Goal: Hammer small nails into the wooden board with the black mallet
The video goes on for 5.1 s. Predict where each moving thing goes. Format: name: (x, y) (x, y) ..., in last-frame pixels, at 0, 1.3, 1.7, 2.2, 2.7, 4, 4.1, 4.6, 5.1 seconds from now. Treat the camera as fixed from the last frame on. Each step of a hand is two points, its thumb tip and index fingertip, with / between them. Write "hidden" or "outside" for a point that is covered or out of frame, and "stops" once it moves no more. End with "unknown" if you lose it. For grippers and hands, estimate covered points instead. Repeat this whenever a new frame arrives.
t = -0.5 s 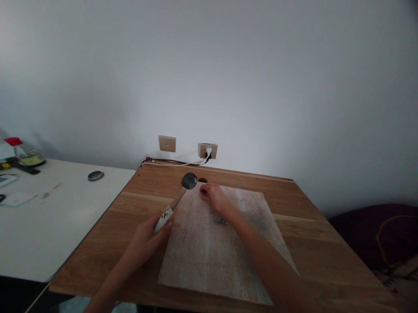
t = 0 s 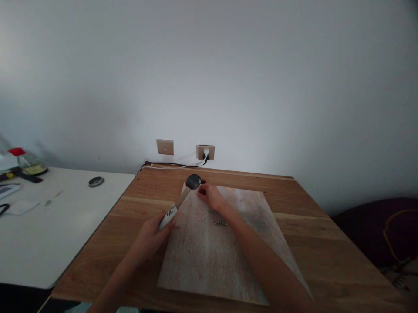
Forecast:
black mallet with white-wrapped handle: (178, 203) (181, 203) (189, 203) (191, 203) (188, 202) (192, 207) (195, 208) stops
left hand: (176, 221)/(175, 222) (179, 217)/(178, 219) (186, 218)/(186, 218) (188, 218)/(187, 219) (187, 216)/(186, 213) (188, 221)/(189, 216) (190, 221)/(191, 215) (190, 219)/(192, 214) (191, 217)/(191, 213)
right hand: (194, 195)/(195, 190) (207, 194)/(203, 194) (206, 196)/(204, 187) (214, 197)/(210, 187) (218, 224)/(212, 224) (213, 197)/(211, 188) (213, 198)/(211, 187) stops

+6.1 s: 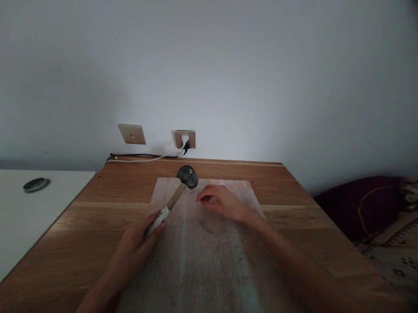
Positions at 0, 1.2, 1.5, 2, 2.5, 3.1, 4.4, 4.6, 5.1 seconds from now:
black mallet with white-wrapped handle: (170, 205) (176, 204) (178, 207) (170, 204) (174, 208) (188, 205) stops
small metal nail: hidden hidden hidden hidden (228, 215) (228, 215) (228, 215) (225, 211) (216, 190)
left hand: (164, 224)/(167, 214) (172, 221)/(174, 213) (174, 224)/(177, 216) (166, 222)/(168, 212) (168, 225)/(172, 214) (183, 221)/(187, 211) (182, 220)/(184, 209) stops
right hand: (205, 203)/(196, 203) (200, 192)/(199, 178) (200, 192)/(199, 178) (205, 228)/(199, 228) (212, 192)/(207, 190) (208, 193)/(207, 182) (231, 215)/(226, 211) (228, 212)/(225, 211) (218, 193)/(215, 197)

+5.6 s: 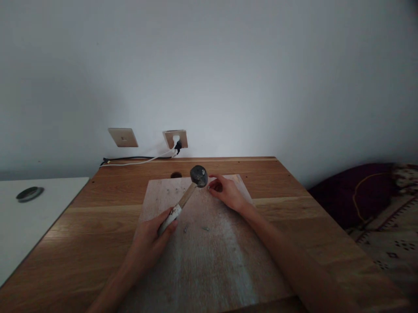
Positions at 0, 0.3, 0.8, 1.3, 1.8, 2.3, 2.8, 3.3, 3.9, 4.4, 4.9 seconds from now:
black mallet with white-wrapped handle: (181, 203) (184, 203) (188, 198) (188, 203) (187, 201) (191, 202) (191, 203) (180, 203) stops
small metal nail: (205, 228) (205, 228) (205, 228) (205, 228) (205, 228) (205, 228) (205, 228) (207, 227) (208, 225) (216, 183) (212, 180)
left hand: (175, 220)/(177, 209) (179, 220)/(180, 207) (185, 214)/(187, 210) (185, 219)/(187, 215) (184, 216)/(185, 210) (188, 216)/(190, 213) (187, 218)/(189, 214) (177, 218)/(180, 209) stops
right hand: (210, 190)/(206, 178) (209, 189)/(207, 183) (209, 188)/(208, 189) (210, 190)/(209, 189) (209, 189)/(208, 176) (208, 190)/(209, 175) (209, 190)/(209, 176) (203, 245)/(208, 248) (216, 230)/(211, 232) (223, 189)/(213, 184) (218, 187)/(209, 182)

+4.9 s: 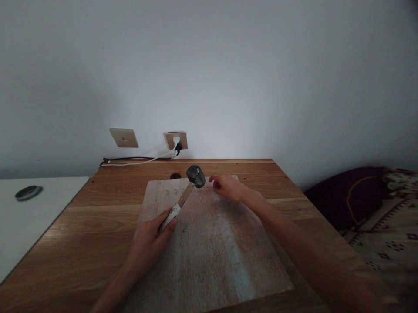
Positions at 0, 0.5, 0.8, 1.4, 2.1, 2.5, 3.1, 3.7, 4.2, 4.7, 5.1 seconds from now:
black mallet with white-wrapped handle: (180, 203) (184, 204) (198, 198) (202, 201) (183, 201) (179, 202) (193, 204) (215, 200) (205, 219) (184, 230) (184, 230)
pale wooden board: (196, 230) (196, 230) (196, 230) (196, 230) (196, 230) (196, 230) (196, 230) (196, 230) (196, 230) (204, 233) (266, 226)
small metal nail: (211, 182) (216, 188) (215, 188) (216, 190) hidden hidden hidden hidden hidden hidden hidden
small metal nail: (184, 230) (184, 230) hidden hidden hidden (213, 191) (225, 189) (224, 191) hidden hidden hidden
left hand: (176, 219)/(178, 211) (179, 220)/(182, 212) (192, 213)/(193, 212) (195, 214)/(195, 215) (178, 217)/(180, 215) (176, 218)/(175, 223) (187, 218)/(186, 220) (206, 213)/(207, 217) (188, 236)/(194, 220) (162, 251)/(162, 234) (235, 261)/(236, 238)
right hand: (217, 188)/(208, 184) (217, 190)/(213, 180) (216, 190)/(214, 180) (216, 189)/(214, 178) (201, 220)/(195, 221) (215, 197)/(209, 196) (227, 190)/(224, 185) (224, 191)/(226, 182) (249, 182)/(244, 172) (255, 251)/(250, 232) (322, 237)/(317, 223)

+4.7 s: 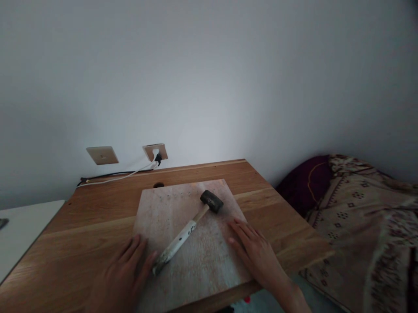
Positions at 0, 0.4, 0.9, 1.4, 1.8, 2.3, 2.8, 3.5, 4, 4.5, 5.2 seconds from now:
pale wooden board: (189, 235) (242, 217) (216, 220) (160, 240) stops
bunch of small metal nails: hidden hidden hidden hidden hidden hidden hidden hidden hidden (140, 206) (156, 214)
left hand: (149, 259)/(149, 244) (216, 253)/(216, 233) (177, 249)/(180, 241) (143, 276)/(143, 259) (152, 268)/(153, 257) (133, 204)/(139, 203) (142, 203)/(145, 206) (140, 193)/(137, 200) (146, 193)/(145, 198) (134, 196)/(136, 196) (158, 210)/(161, 209)
right hand: (233, 240)/(228, 225) (285, 218)/(281, 207) (273, 237)/(263, 228) (223, 242)/(220, 226) (207, 191)/(203, 191) (181, 190)/(181, 185) (171, 195)/(172, 189) unknown

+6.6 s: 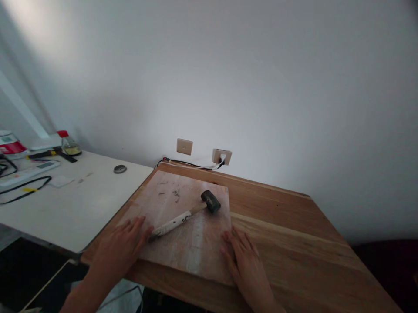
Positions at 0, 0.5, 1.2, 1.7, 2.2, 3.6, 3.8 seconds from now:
black mallet with white-wrapped handle: (188, 214) (188, 214) (327, 266) (329, 266) (324, 261) (237, 222) (243, 222)
pale wooden board: (184, 216) (238, 245) stops
left hand: (137, 236)/(148, 230) (196, 260)/(201, 252) (227, 217)/(229, 220) (219, 201)/(221, 203) (211, 201)/(213, 204) (209, 211)/(210, 207) (213, 214)/(213, 215)
right hand: (223, 249)/(221, 236) (268, 257)/(262, 246) (294, 270)/(289, 259) (297, 274)/(292, 260) (297, 270)/(291, 258) (231, 229)/(228, 220) (236, 231)/(234, 222)

